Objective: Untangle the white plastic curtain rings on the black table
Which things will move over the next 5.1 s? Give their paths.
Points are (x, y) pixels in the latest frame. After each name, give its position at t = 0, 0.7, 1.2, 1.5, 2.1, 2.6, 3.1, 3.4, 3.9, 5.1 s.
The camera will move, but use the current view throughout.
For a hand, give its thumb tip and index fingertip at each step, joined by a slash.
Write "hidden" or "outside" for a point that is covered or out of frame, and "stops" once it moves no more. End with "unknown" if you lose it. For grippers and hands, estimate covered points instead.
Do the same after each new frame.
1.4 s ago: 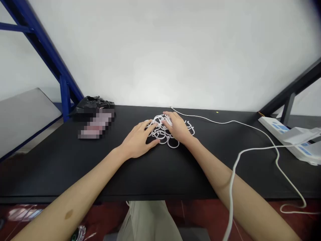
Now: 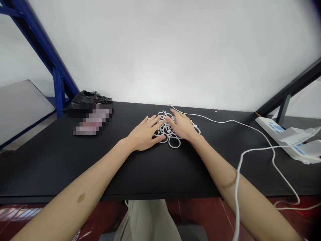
white plastic curtain ring: hidden hidden hidden hidden (150, 121) (149, 120) (151, 122) (151, 123) (131, 113) (127, 117)
left hand: (166, 137)/(166, 120) (138, 119)/(145, 121) (147, 122)/(145, 125) (146, 120)/(146, 117) (150, 116)/(151, 117) (151, 119)/(155, 113) (158, 127)/(155, 119) (159, 130)/(155, 121) (137, 116)/(133, 110) (154, 126)/(156, 113)
right hand: (166, 117)/(171, 110) (156, 123)/(156, 118) (153, 128)/(153, 123) (153, 129)/(153, 124) (156, 123)/(153, 115) (157, 120)/(154, 117) (155, 121)/(157, 119) (157, 121)/(159, 124) (152, 128)/(151, 124) (156, 123)/(152, 121)

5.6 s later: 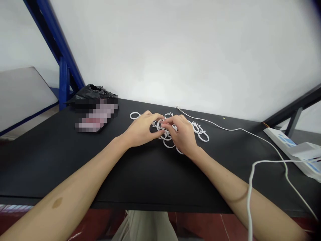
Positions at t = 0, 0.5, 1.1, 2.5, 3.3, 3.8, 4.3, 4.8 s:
white plastic curtain ring: (160, 125) (134, 114) (129, 115) stops
white plastic curtain ring: hidden hidden (162, 124) (137, 114) hidden hidden (136, 116) (136, 116)
white plastic curtain ring: hidden hidden hidden hidden (153, 125) (152, 126) (163, 123) (164, 123)
left hand: (164, 130)/(165, 121) (138, 116)/(135, 113) (157, 127)/(167, 112) (143, 115)/(140, 102) (155, 126)/(155, 126) (154, 129)/(151, 129) (164, 126)/(165, 126) (167, 127)/(168, 127)
right hand: (164, 123)/(164, 124) (158, 135)/(158, 129) (168, 122)/(164, 121) (157, 133)/(158, 128) (160, 130)/(162, 125) (161, 129)/(165, 122) (169, 119)/(166, 121) (170, 117)/(168, 118)

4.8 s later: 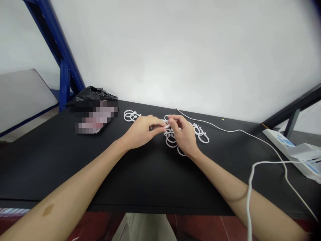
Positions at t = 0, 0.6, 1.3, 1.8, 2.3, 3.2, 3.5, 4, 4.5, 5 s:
white plastic curtain ring: (164, 125) (142, 117) hidden hidden hidden hidden hidden hidden hidden hidden
white plastic curtain ring: hidden (163, 123) (156, 124) (161, 124) (159, 120) hidden hidden hidden hidden hidden
white plastic curtain ring: hidden hidden hidden hidden hidden (160, 123) (162, 125) (145, 120) hidden hidden
left hand: (166, 129)/(167, 129) (145, 119)/(144, 121) (153, 124)/(152, 127) (163, 130)/(162, 132) (160, 125)/(160, 125) (160, 127)/(159, 129) (162, 131)/(163, 132) (149, 121)/(146, 125) (166, 136)/(170, 122) (167, 139)/(165, 133)
right hand: (170, 119)/(168, 120) (167, 125)/(167, 125) (164, 128)/(164, 128) (164, 124)/(162, 121) (168, 121)/(166, 118) (165, 124)/(164, 125) (169, 122)/(166, 123) (157, 137)/(162, 134) (164, 123)/(166, 123) (164, 123)/(168, 130)

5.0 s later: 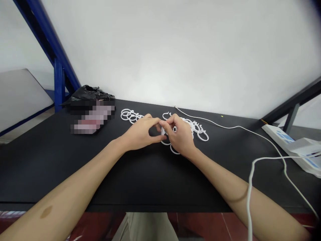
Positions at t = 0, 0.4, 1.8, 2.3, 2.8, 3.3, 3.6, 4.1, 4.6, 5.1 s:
white plastic curtain ring: (163, 130) (147, 115) hidden hidden hidden hidden hidden hidden hidden hidden
white plastic curtain ring: hidden hidden (160, 122) (152, 126) hidden hidden hidden hidden hidden hidden
white plastic curtain ring: hidden hidden hidden hidden (168, 126) (162, 125) (163, 125) (147, 121) hidden hidden
white plastic curtain ring: hidden hidden hidden hidden hidden hidden hidden hidden (161, 128) (168, 124)
left hand: (165, 137)/(163, 132) (147, 121)/(151, 112) (161, 128)/(163, 119) (150, 124)/(156, 117) (160, 126)/(160, 126) (163, 131)/(162, 133) (165, 132)/(164, 132) (151, 120)/(151, 118) (165, 135)/(164, 129) (167, 131)/(168, 128)
right hand: (161, 121)/(166, 128) (155, 135)/(163, 128) (167, 117)/(165, 117) (168, 131)/(172, 128) (171, 122)/(168, 115) (167, 120)/(163, 116) (168, 119)/(165, 121) (166, 129)/(168, 126) (165, 121)/(166, 122) (172, 116)/(173, 119)

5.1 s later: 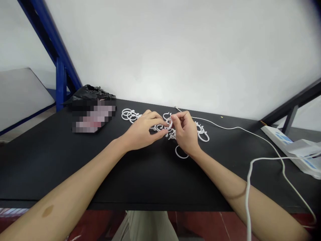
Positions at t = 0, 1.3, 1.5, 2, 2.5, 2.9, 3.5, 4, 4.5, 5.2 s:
white plastic curtain ring: (168, 124) (164, 124) (149, 113) hidden hidden hidden hidden hidden hidden hidden
white plastic curtain ring: hidden hidden hidden hidden (166, 122) (168, 119) (162, 123) (161, 121) (154, 112) hidden
left hand: (167, 131)/(169, 128) (165, 128)/(164, 129) (152, 119)/(151, 120) (153, 122)/(152, 119) (160, 124)/(163, 118) (165, 131)/(164, 121) (161, 119)/(159, 117) (165, 121)/(163, 120) (149, 105)/(146, 111) (156, 118)/(155, 112)
right hand: (173, 116)/(174, 119) (169, 116)/(167, 120) (159, 129)/(160, 120) (164, 125)/(165, 125) (167, 118)/(165, 115) (169, 116)/(166, 116) (169, 119)/(164, 112) (167, 120)/(164, 121) (175, 115)/(171, 117) (170, 119)/(168, 118)

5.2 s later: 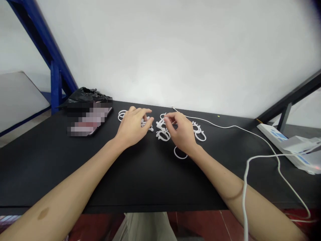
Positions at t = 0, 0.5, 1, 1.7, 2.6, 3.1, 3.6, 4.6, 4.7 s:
white plastic curtain ring: (161, 125) (160, 126) (159, 121) (157, 123) (154, 123) (164, 137) (152, 127) (147, 121) (147, 119)
white plastic curtain ring: hidden (163, 123) (166, 118) (170, 115) (169, 114) (156, 111) (154, 125) (152, 122) (152, 121)
left hand: (152, 118)/(152, 113) (156, 126)/(158, 123) (155, 123)/(155, 125) (156, 119)/(157, 120) (157, 113)/(160, 120) (168, 129)/(168, 134) (157, 115)/(156, 122) (149, 108)/(149, 113) (149, 107)/(148, 112)
right hand: (166, 119)/(164, 118) (168, 117)/(165, 119) (174, 114)/(170, 114) (180, 110)/(177, 112) (176, 113)/(175, 113) (165, 116)/(164, 113) (154, 134)/(150, 126) (156, 129)/(154, 118) (159, 124)/(156, 120)

